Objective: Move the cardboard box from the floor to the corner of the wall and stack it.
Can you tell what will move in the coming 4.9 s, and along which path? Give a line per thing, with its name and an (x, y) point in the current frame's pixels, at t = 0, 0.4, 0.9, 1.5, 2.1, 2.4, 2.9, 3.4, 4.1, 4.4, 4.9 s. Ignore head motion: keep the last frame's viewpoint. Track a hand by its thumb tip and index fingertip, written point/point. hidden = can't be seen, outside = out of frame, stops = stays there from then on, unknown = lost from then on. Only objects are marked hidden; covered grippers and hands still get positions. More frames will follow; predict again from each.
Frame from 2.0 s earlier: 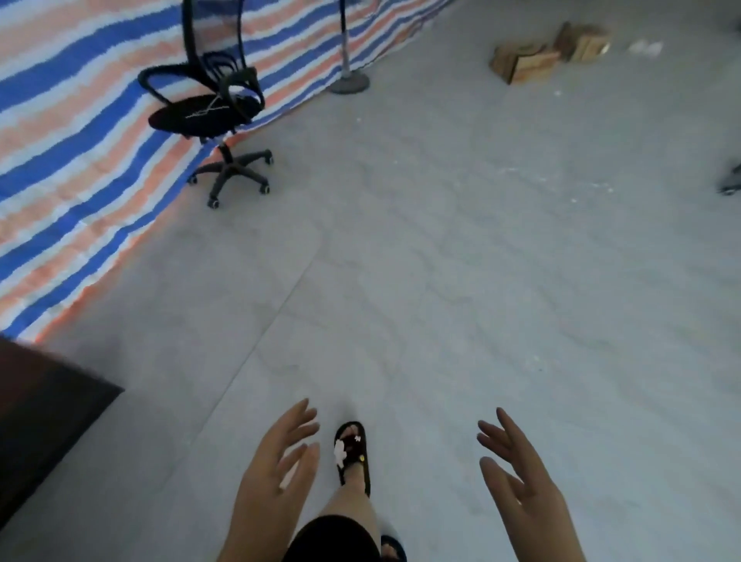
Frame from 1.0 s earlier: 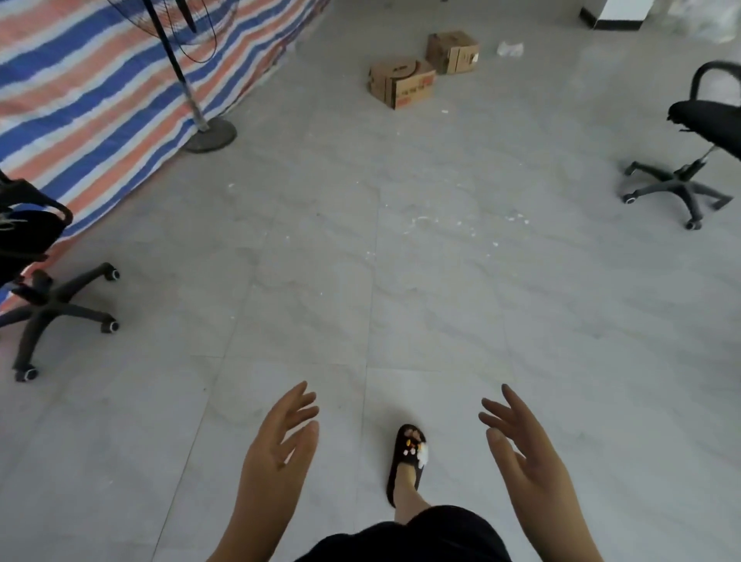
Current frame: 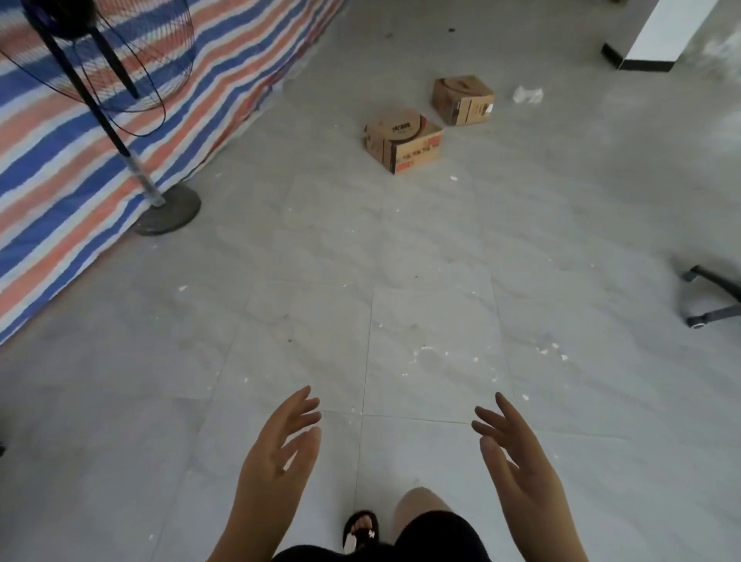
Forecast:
brown cardboard box with red and black print: (403, 141) (403, 141) (403, 141) (403, 141) (403, 141) (403, 141) (403, 141) (403, 141) (410, 129) (420, 94) (438, 29)
left hand: (315, 433)/(319, 392) (364, 234)/(368, 205) (359, 144)/(360, 123) (322, 65)/(322, 42) (334, 28)/(337, 13) (348, 2)/(346, 9) (364, 16)/(368, 12) (379, 86)/(379, 88) (384, 106)/(382, 114) (396, 68)/(396, 73) outside/(411, 2)
right hand: (479, 444)/(488, 400) (472, 234)/(476, 207) (438, 136)/(439, 106) (384, 66)/(385, 49) (381, 26)/(384, 15) (386, 21)/(392, 15) (394, 28)/(403, 24) (406, 101)/(413, 107) (412, 130)/(413, 137) (426, 87)/(427, 94) (427, 14)/(433, 22)

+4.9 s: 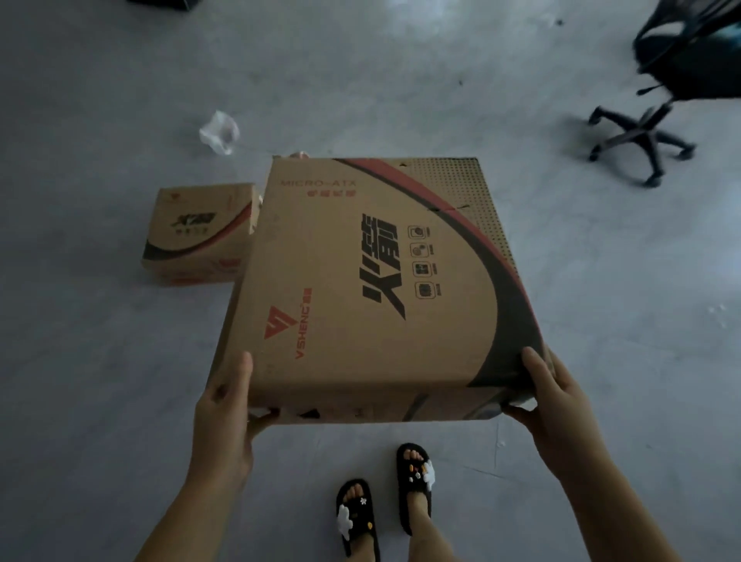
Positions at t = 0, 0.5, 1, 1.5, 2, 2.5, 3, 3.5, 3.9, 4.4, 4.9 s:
brown cardboard box with red and black print: (380, 287) (623, 420) outside outside outside outside outside hidden hidden hidden hidden
left hand: (246, 351)/(248, 345) (478, 376)/(464, 372) outside outside outside outside outside unknown
right hand: (524, 350)/(519, 331) outside outside outside outside unknown

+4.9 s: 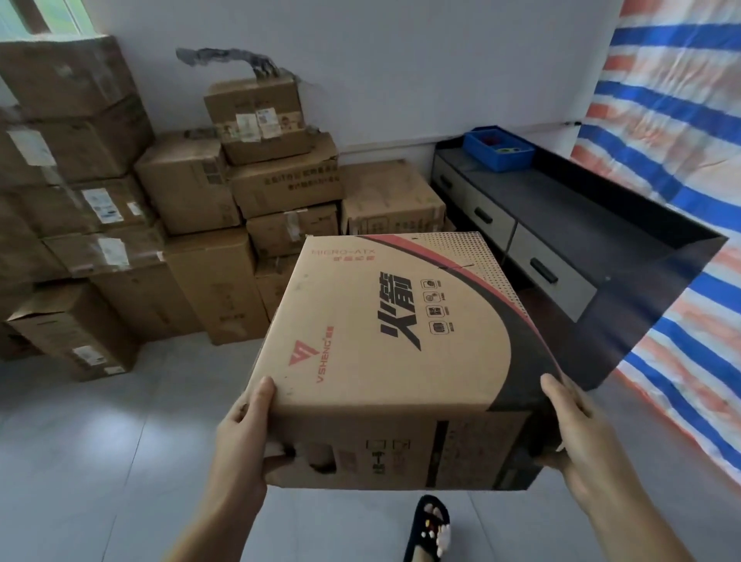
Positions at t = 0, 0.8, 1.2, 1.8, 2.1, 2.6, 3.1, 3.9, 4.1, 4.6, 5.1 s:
brown cardboard box with red and black print: (401, 353) (419, 164) (408, 105) (394, 118) (383, 124) (375, 132) (374, 143) (374, 146) (374, 146) (374, 146) hidden
left hand: (266, 376)/(274, 379) (361, 160)/(365, 159) (362, 103)/(366, 101) (362, 114)/(356, 123) (352, 119)/(346, 128) (343, 138)/(335, 150) (346, 145)/(339, 156) (372, 127)/(367, 115) (380, 145)/(377, 133) (387, 159)/(391, 156) (418, 197)/(428, 192)
right hand: (544, 374)/(545, 363) (495, 165)/(497, 168) (469, 111)/(473, 114) (439, 112)/(442, 116) (423, 117)/(425, 120) (417, 132)/(418, 133) (415, 138)/(416, 141) (415, 122)/(415, 114) (423, 138)/(424, 134) (413, 153)/(428, 158) (415, 220)/(437, 212)

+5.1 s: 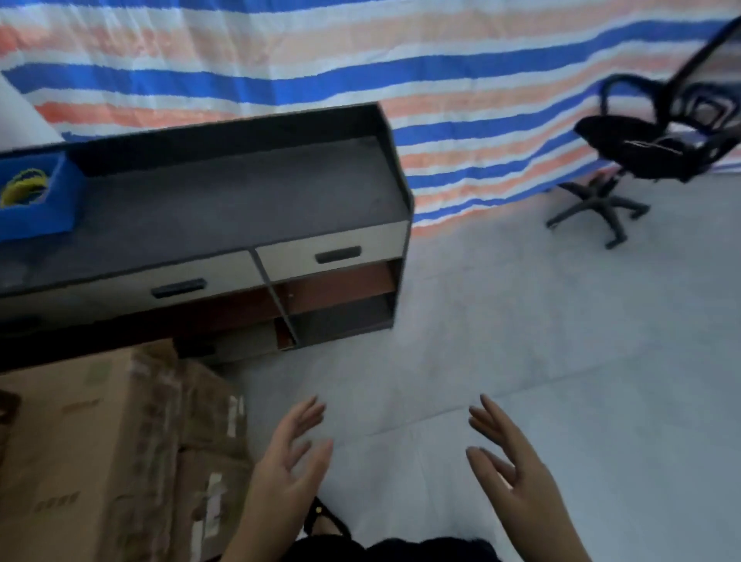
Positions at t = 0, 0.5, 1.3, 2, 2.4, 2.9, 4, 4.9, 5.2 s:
left hand: (335, 431)/(321, 398) outside outside outside outside outside outside outside outside
right hand: (466, 456)/(478, 397) outside outside outside outside outside outside outside outside

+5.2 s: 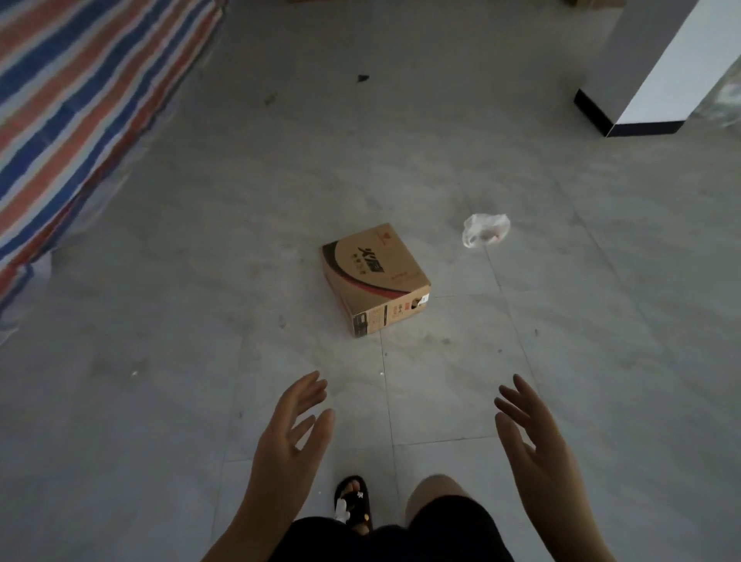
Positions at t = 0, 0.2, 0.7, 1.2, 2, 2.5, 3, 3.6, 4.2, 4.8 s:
brown cardboard box with red and black print: (376, 279) (376, 279) (376, 279) (376, 279) (370, 251) (333, 199) (327, 252) (355, 550) outside hidden
left hand: (333, 407)/(323, 375) (349, 325)/(342, 298) (396, 211)/(383, 201) (362, 288)/(347, 289) (337, 258)/(337, 257) (304, 210)/(305, 202) (384, 295)/(371, 297) outside unknown
right hand: (496, 425)/(505, 376) (481, 325)/(487, 293) (477, 193)/(474, 175) (421, 263)/(427, 258) (419, 227)/(418, 230) (402, 144)/(396, 145) (386, 151)/(370, 155) (361, 359)/(335, 362) outside unknown

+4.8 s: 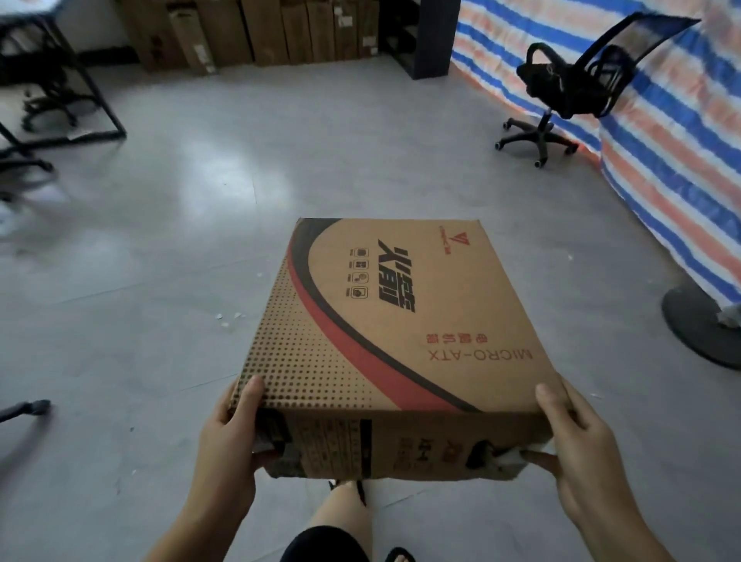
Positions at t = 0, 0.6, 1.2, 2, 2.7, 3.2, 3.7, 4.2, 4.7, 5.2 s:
brown cardboard box with red and black print: (396, 343) (347, 138) (360, 43) outside outside outside outside outside outside outside
left hand: (261, 373)/(273, 368) (265, 151)/(273, 149) (307, 52)/(310, 56) outside outside outside outside outside outside outside
right hand: (540, 380)/(543, 363) (434, 154)/(438, 156) (421, 51)/(424, 54) outside/(389, 2) outside outside outside outside outside outside

